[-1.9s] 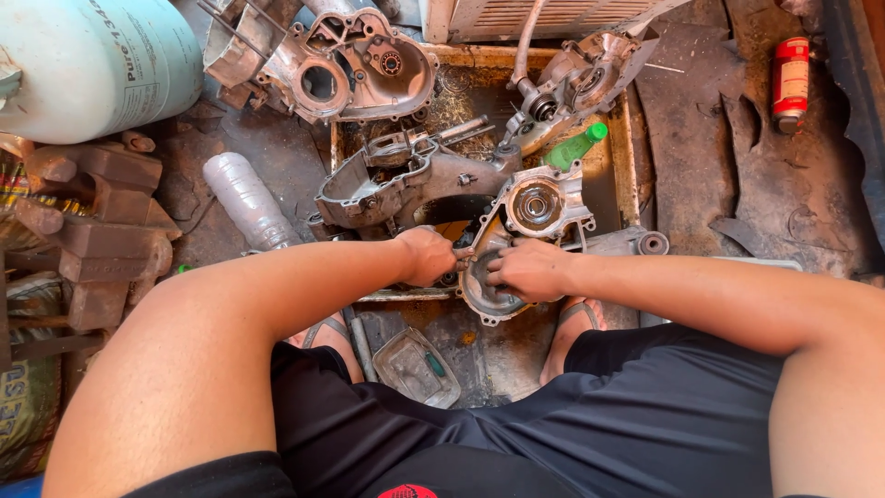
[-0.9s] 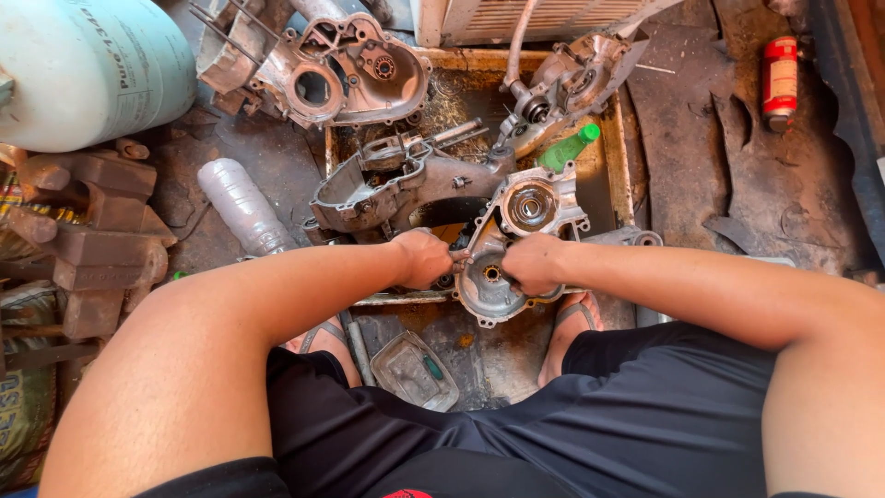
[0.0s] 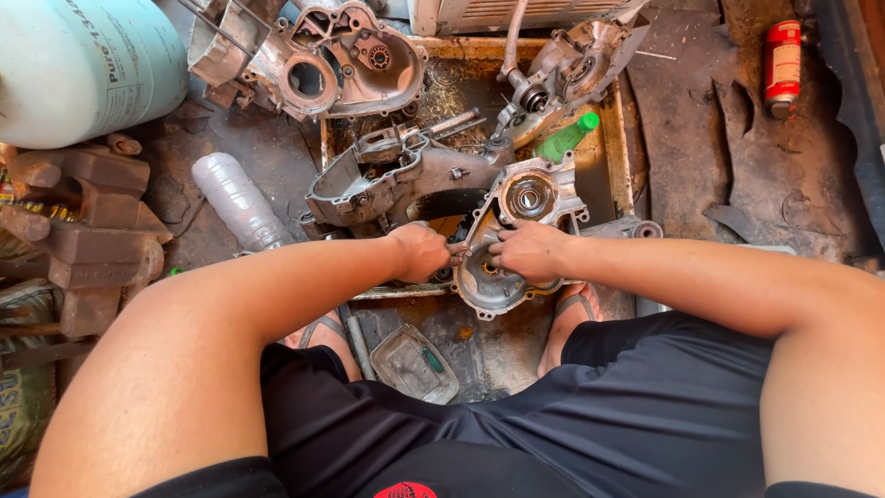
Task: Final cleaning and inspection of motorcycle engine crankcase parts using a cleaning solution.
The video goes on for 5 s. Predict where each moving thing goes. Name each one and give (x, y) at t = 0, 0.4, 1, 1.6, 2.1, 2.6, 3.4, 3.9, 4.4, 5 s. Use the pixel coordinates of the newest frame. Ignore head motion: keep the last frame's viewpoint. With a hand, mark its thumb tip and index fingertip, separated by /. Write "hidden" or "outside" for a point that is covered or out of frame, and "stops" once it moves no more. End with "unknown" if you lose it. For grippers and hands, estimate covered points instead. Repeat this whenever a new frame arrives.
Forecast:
left hand: (434, 271)/(428, 267) (434, 270)/(428, 266) (433, 269)/(429, 265) (434, 272)/(428, 267) (434, 270)/(431, 266) (433, 270)/(430, 266) (433, 270)/(430, 266) (434, 269)/(432, 265) (434, 268)/(439, 264) (434, 277)/(459, 258)
right hand: (509, 275)/(509, 266) (506, 279)/(506, 270) (516, 278)/(514, 272) (508, 282)/(507, 273) (524, 279)/(519, 275) (508, 287)/(508, 278) (501, 280)/(503, 276) (489, 283)/(495, 271) (495, 286)/(499, 279) (499, 287)/(500, 279)

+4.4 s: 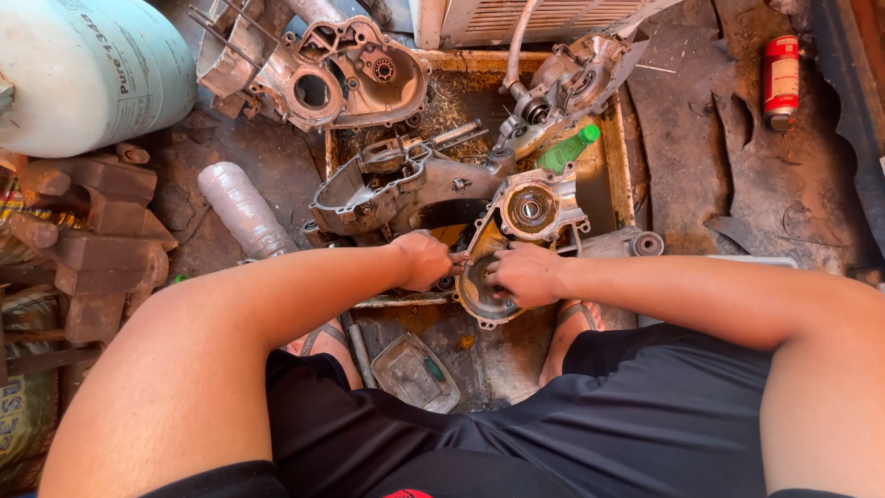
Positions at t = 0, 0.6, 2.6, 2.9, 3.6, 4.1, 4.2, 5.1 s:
small dark scouring pad: (495, 277) (493, 276) hidden hidden hidden (507, 260) (515, 258) (499, 284)
left hand: (436, 279)/(440, 274) (436, 287)/(460, 268) (470, 274)/(457, 269) (463, 274)/(451, 268) (488, 267)/(479, 253) (497, 280)/(477, 275) (475, 282)/(473, 266) (455, 283)/(468, 279)

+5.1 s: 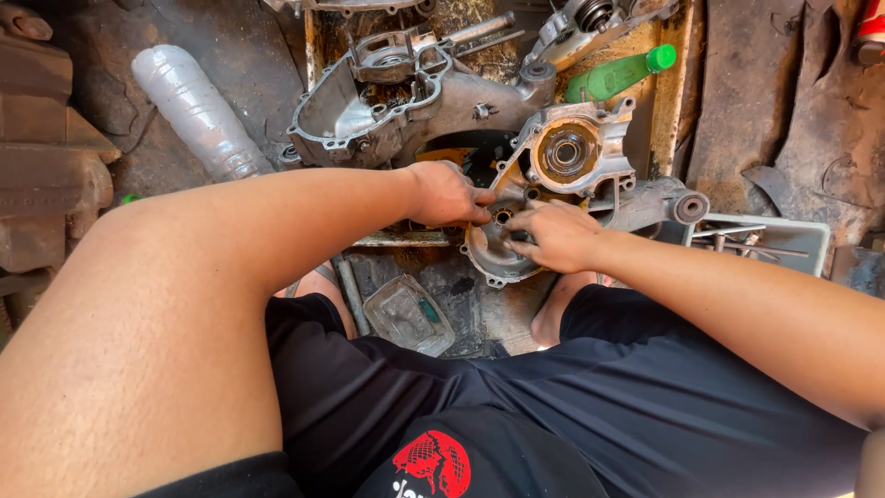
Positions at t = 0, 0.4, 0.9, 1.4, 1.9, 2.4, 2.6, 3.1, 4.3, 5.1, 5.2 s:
small dark scouring pad: (519, 235) (514, 242) (510, 226) (516, 216) (518, 217) (529, 216) (525, 216) (533, 225) (512, 222) (529, 225) (516, 219)
left hand: (463, 224)/(479, 221) (455, 221)/(480, 219) (448, 220)/(477, 220) stops
right hand: (510, 246)/(511, 237) (522, 257)/(525, 252) (520, 247)/(519, 241) (527, 242)/(518, 240) (528, 239)/(519, 235) (540, 240)/(534, 239) (534, 239)/(530, 236) (546, 251)/(541, 244) (532, 246)/(524, 238) (535, 242)/(536, 243) (524, 245)/(521, 242)

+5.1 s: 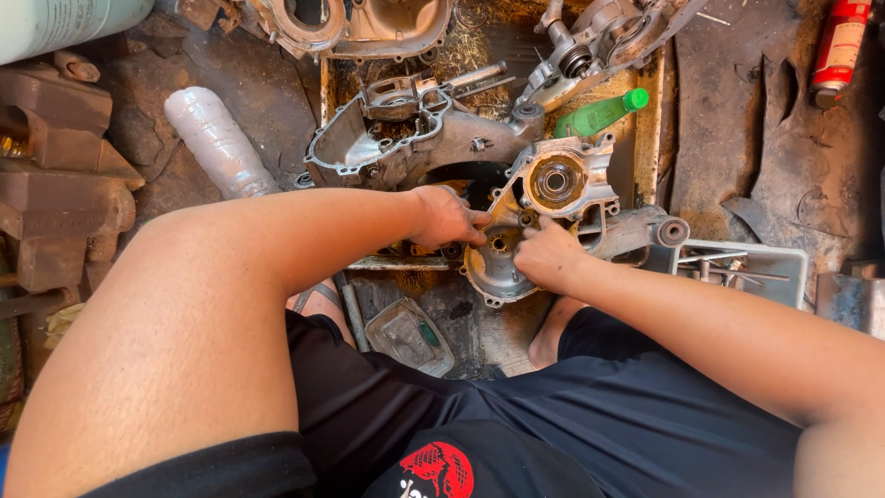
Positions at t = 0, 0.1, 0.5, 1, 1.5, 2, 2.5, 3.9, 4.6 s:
small dark scouring pad: (523, 249) (510, 243) (525, 242) (520, 256) (507, 239) (507, 249) stops
right hand: (529, 265)/(530, 266) (518, 268)/(515, 265) (532, 279)/(529, 273) (519, 274)/(534, 266) (509, 261)/(517, 256) (534, 274)/(520, 266) (526, 263)/(518, 260) (499, 269)/(508, 262) (502, 252)/(509, 251)

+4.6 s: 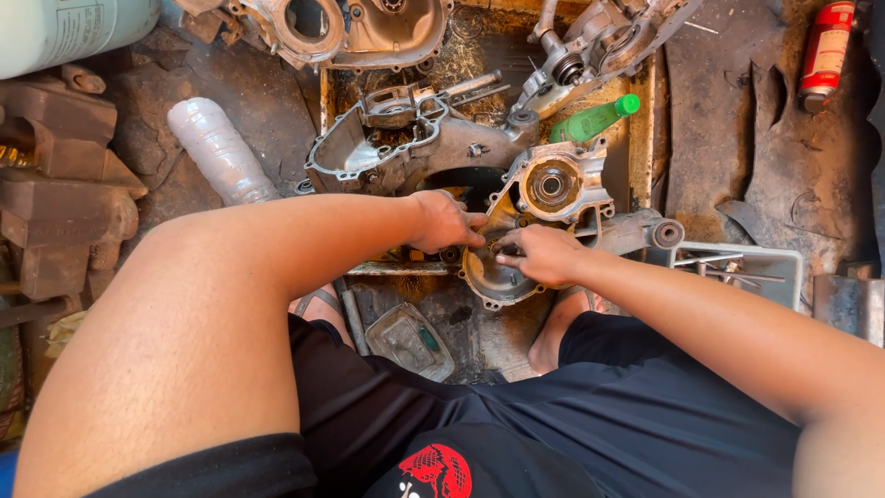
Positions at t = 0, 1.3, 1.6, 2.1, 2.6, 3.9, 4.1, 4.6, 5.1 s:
right hand: (498, 255)/(505, 254) (498, 244)/(496, 240) (492, 254)/(490, 251) (498, 245)/(495, 253) (512, 253)/(515, 249) (508, 264)/(510, 256) stops

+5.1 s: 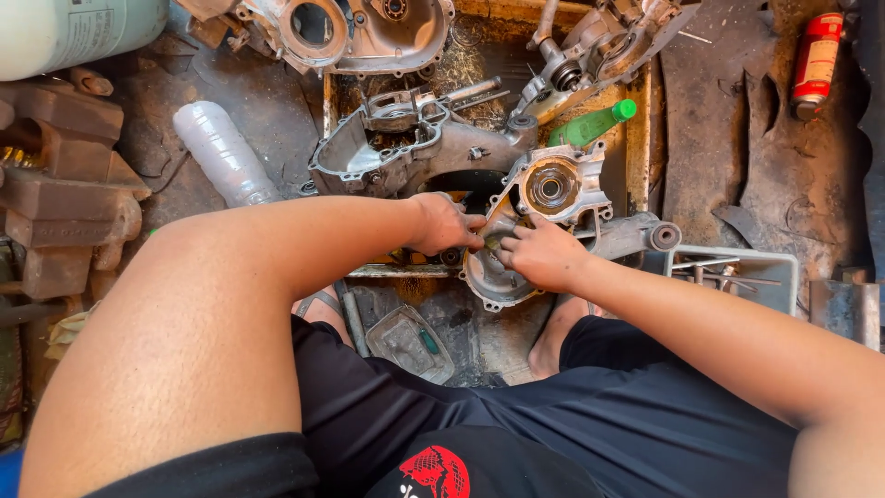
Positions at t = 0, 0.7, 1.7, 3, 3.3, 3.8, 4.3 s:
small dark scouring pad: (502, 245) (507, 248) (518, 244) (512, 243) (521, 258) (508, 269) (511, 271)
right hand: (513, 268)/(513, 260) (518, 270)/(517, 261) (533, 270)/(520, 260) (530, 276)/(520, 256) (527, 282)/(533, 275) (502, 283)/(517, 283) (523, 286)/(526, 283)

